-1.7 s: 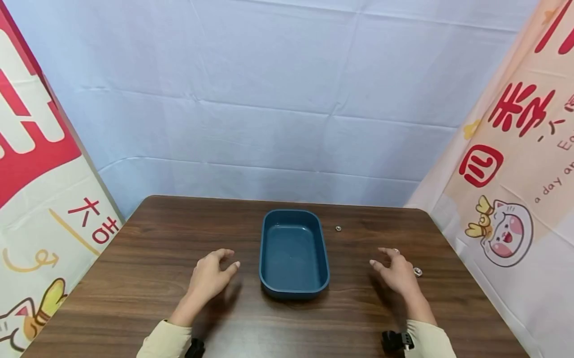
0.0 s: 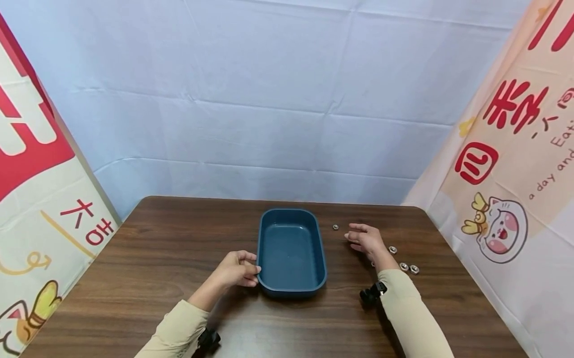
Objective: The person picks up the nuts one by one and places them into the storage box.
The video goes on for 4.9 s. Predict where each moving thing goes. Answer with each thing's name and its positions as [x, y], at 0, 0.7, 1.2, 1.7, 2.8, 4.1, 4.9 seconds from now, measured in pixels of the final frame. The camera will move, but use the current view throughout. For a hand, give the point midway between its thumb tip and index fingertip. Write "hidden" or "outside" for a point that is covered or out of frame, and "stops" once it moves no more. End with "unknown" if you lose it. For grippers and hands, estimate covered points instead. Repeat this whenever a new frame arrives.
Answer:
small silver hex nut: [335, 227] [335, 227] [335, 227] [336, 228] [340, 236] [338, 239] [319, 230]
right hand: [355, 229] [349, 227] [343, 227] [342, 228] [345, 233] [342, 235] [324, 227]

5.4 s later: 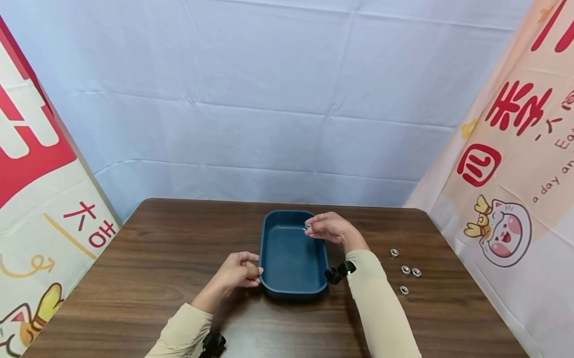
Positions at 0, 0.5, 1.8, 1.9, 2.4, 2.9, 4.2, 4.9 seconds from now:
small silver hex nut: [309, 230] [295, 226] [281, 237] [280, 237] [278, 237] hidden [279, 237] [279, 237]
right hand: [314, 226] [302, 224] [288, 235] [287, 234] [288, 235] [281, 234] [301, 243] [320, 247]

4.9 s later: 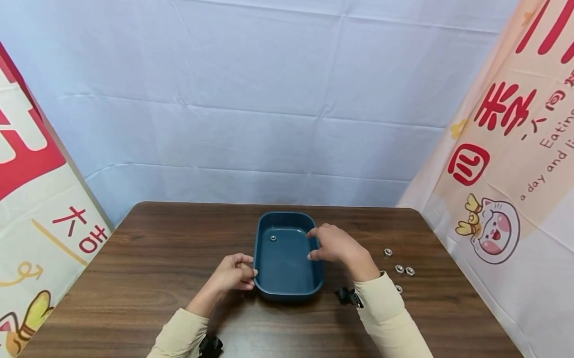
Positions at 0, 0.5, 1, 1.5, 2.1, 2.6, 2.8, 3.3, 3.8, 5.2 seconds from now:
small silver hex nut: [369, 266] [369, 266] [369, 266] [369, 266] [369, 266] [369, 266] [369, 266] [369, 266] [370, 266] [360, 257]
right hand: [314, 247] [329, 250] [342, 256] [355, 258] [374, 260] [376, 262] [378, 265] [375, 268] [376, 270] [364, 254]

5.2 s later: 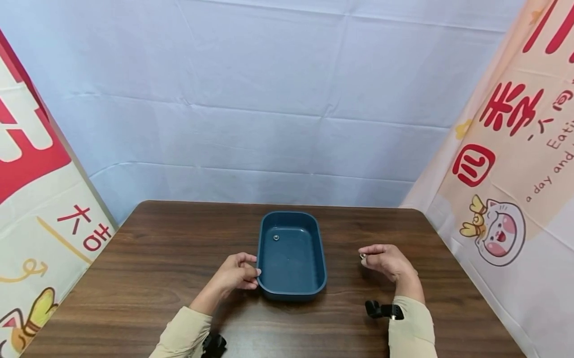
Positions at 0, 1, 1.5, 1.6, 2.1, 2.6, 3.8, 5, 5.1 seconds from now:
small silver hex nut: [363, 258] [336, 242] [322, 235] [319, 235] [307, 230] [294, 228] [286, 238] hidden hidden
right hand: [367, 255] [341, 242] [328, 237] [326, 236] [313, 230] [300, 228] [292, 236] [286, 239] [282, 240]

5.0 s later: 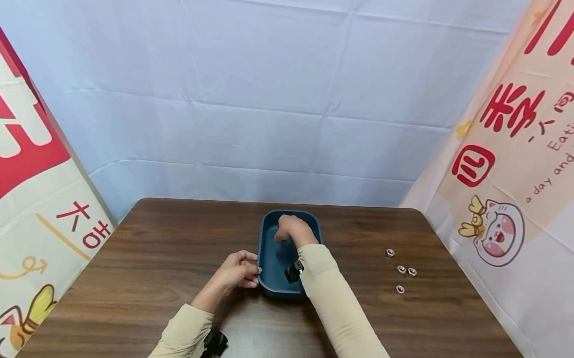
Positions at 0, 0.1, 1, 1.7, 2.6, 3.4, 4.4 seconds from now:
right hand: [286, 238] [282, 239] [295, 243] [317, 244] [347, 255] [371, 258] [392, 247]

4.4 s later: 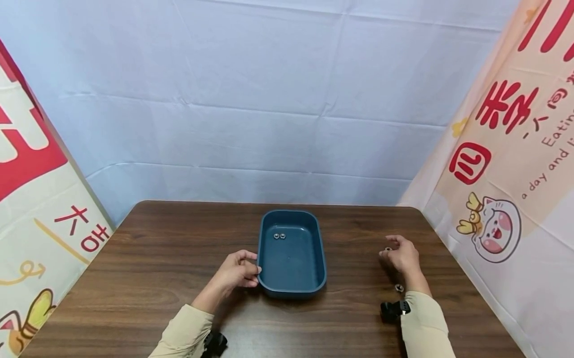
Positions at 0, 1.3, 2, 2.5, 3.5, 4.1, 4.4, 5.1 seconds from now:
larger silver hex nut: [387, 251] [387, 250] [385, 249] [385, 252] [364, 247] [347, 244] [338, 242] [325, 233]
right hand: [391, 245] [392, 252] [390, 249] [390, 252] [369, 248] [353, 245] [344, 243] [332, 234]

